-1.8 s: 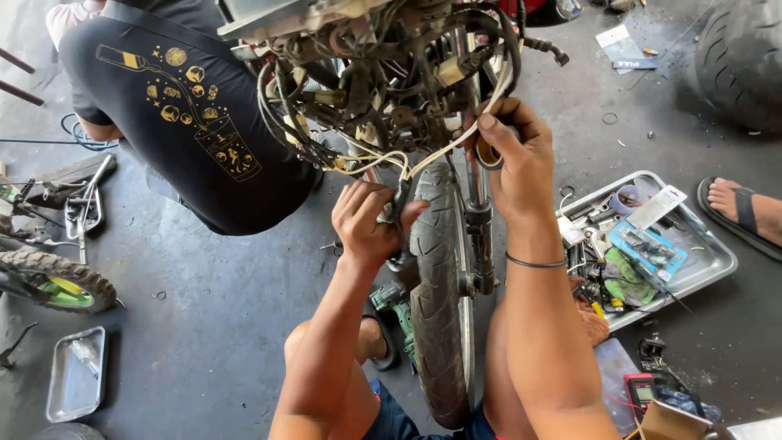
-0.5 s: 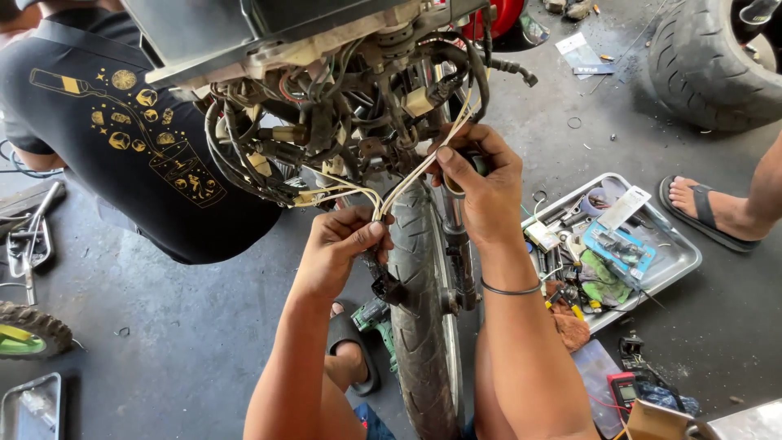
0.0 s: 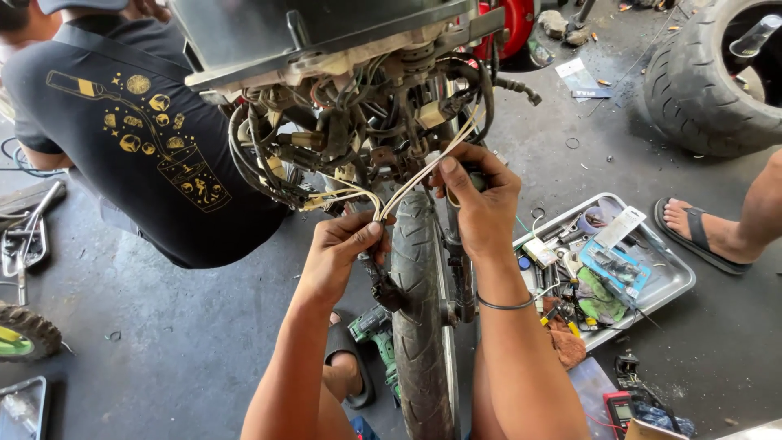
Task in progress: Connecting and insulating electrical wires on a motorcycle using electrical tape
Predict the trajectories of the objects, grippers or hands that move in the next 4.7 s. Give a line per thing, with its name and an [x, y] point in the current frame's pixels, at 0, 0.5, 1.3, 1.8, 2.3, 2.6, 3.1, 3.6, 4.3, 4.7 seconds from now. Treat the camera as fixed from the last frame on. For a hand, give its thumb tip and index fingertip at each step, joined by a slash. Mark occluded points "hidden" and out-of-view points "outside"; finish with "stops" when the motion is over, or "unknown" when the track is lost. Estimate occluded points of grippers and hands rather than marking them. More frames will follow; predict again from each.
roll of black electrical tape: [458, 192] [510, 187] [554, 181] [548, 134] [546, 135] [563, 142] [542, 137] [542, 128] hidden hidden
white wire harness with black sleeve and connector: [396, 199] [395, 194] [485, 199] [422, 186] [445, 190] [461, 191] [427, 178] [413, 168] [407, 122] [406, 120]
left hand: [379, 226]/[390, 223] [378, 231]/[376, 230] outside [426, 2]/[417, 11] outside outside [433, 211]/[415, 192] [395, 194]/[388, 190] [369, 148]/[368, 134] [370, 143]/[371, 134]
right hand: [444, 160]/[444, 158] [515, 150]/[502, 175] [507, 137]/[501, 136] [480, 87]/[477, 84] [491, 87]/[483, 82] [490, 86]/[480, 78] [465, 89]/[461, 91] [487, 74]/[495, 77] [486, 8]/[488, 2] outside

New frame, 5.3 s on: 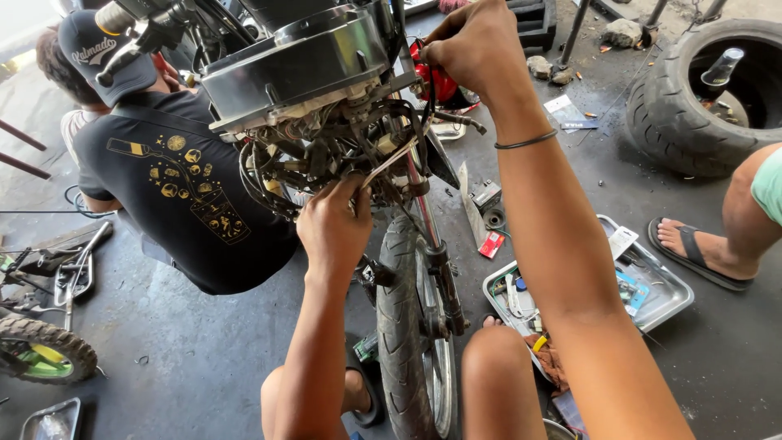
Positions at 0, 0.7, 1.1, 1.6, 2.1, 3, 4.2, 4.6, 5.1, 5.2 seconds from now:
roll of black electrical tape: hidden [528, 322] [572, 374] [573, 366] stops
white wire harness with black sleeve and connector: [385, 165] [359, 215] stops
small black cylindrical socket: hidden hidden hidden hidden [530, 294] [500, 379] [469, 416] [457, 415] stops
left hand: [361, 187]/[362, 174] [500, 337]/[499, 309] [335, 371]/[321, 351] unknown
right hand: [424, 53]/[425, 53] [526, 325]/[518, 293] [559, 371]/[574, 359] [533, 317]/[535, 319] [528, 296]/[531, 292] [515, 383]/[499, 369] [493, 418]/[486, 396] [476, 418]/[474, 397] stops

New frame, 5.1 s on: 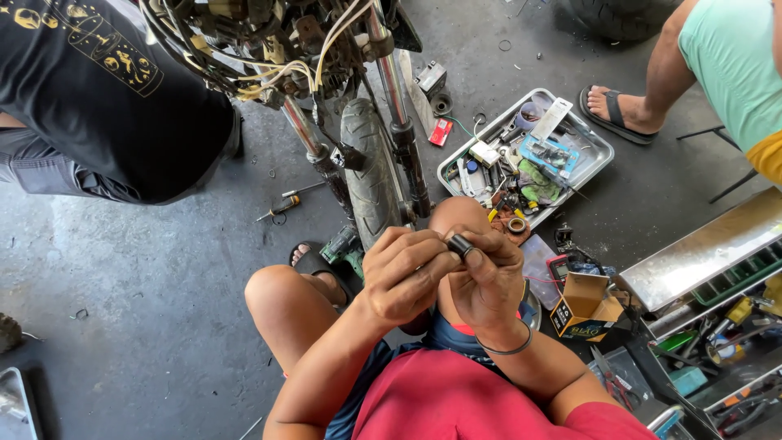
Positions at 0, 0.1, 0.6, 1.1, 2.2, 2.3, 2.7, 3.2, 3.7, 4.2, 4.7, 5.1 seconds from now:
small black cylindrical socket: [459, 246] [458, 246] [453, 246] [452, 250] [458, 253] [459, 252] [463, 246] [458, 246] [460, 243] [474, 244] [484, 239] [499, 109]
left hand: [443, 260]/[455, 261] [444, 260]/[456, 263] [442, 255]/[449, 260] [434, 265]/[445, 265] [441, 255]/[442, 265] [442, 257]/[442, 265] [448, 252]/[448, 250] [446, 261]/[440, 262] [444, 257]/[447, 262] [454, 261]/[466, 261] [480, 245]/[479, 249] [494, 114]/[486, 125]
right hand: [472, 252]/[465, 239] [471, 254]/[464, 240] [465, 252]/[459, 238] [465, 254]/[459, 242] [470, 260]/[463, 245] [471, 260]/[464, 245] [479, 249]/[470, 236] [470, 250]/[468, 240] [475, 248]/[466, 239] [489, 245]/[479, 234] [507, 226]/[486, 220] outside

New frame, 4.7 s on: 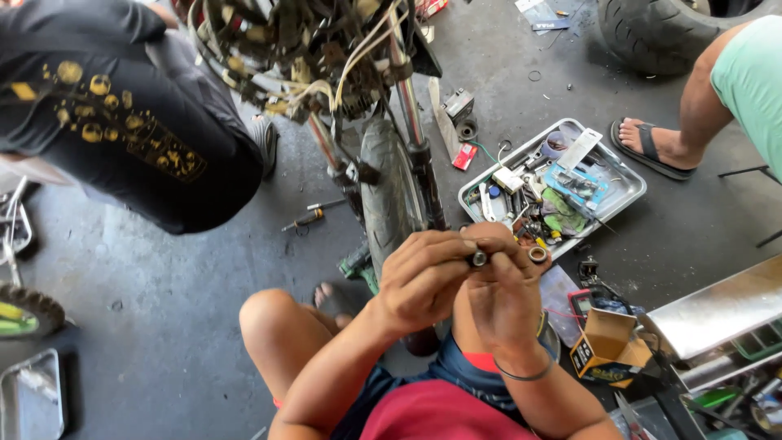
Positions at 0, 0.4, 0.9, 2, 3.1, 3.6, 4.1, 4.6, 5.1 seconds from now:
small black cylindrical socket: [478, 258] [482, 130] outside outside outside outside outside outside outside
left hand: [468, 262]/[468, 266] [475, 134]/[468, 144] outside outside outside outside outside outside outside
right hand: [505, 248]/[485, 240] outside outside outside outside outside outside outside outside

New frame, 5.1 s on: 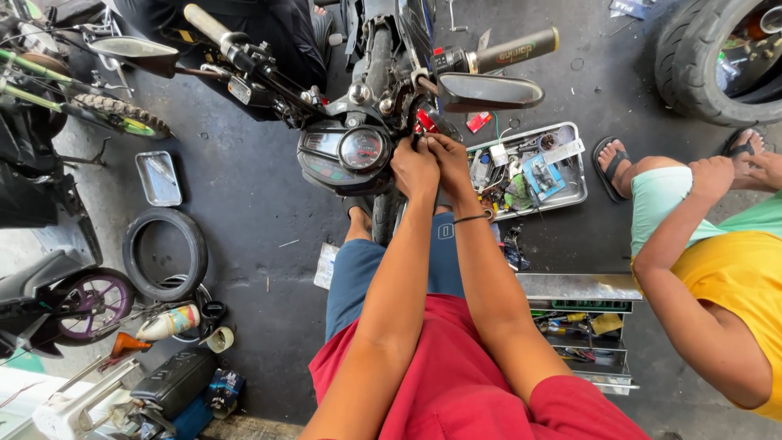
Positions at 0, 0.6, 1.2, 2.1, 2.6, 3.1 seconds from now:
left hand: [419, 142]/[415, 139] [430, 141]/[420, 140] [430, 142]/[424, 142] [426, 149]/[428, 139] [428, 137]/[426, 133] [429, 140]/[432, 142]
right hand: [431, 138]/[422, 132] [413, 154]/[412, 146] [417, 149]/[416, 143] [429, 136]/[427, 130] [433, 129]/[430, 126] [431, 126]/[428, 129]

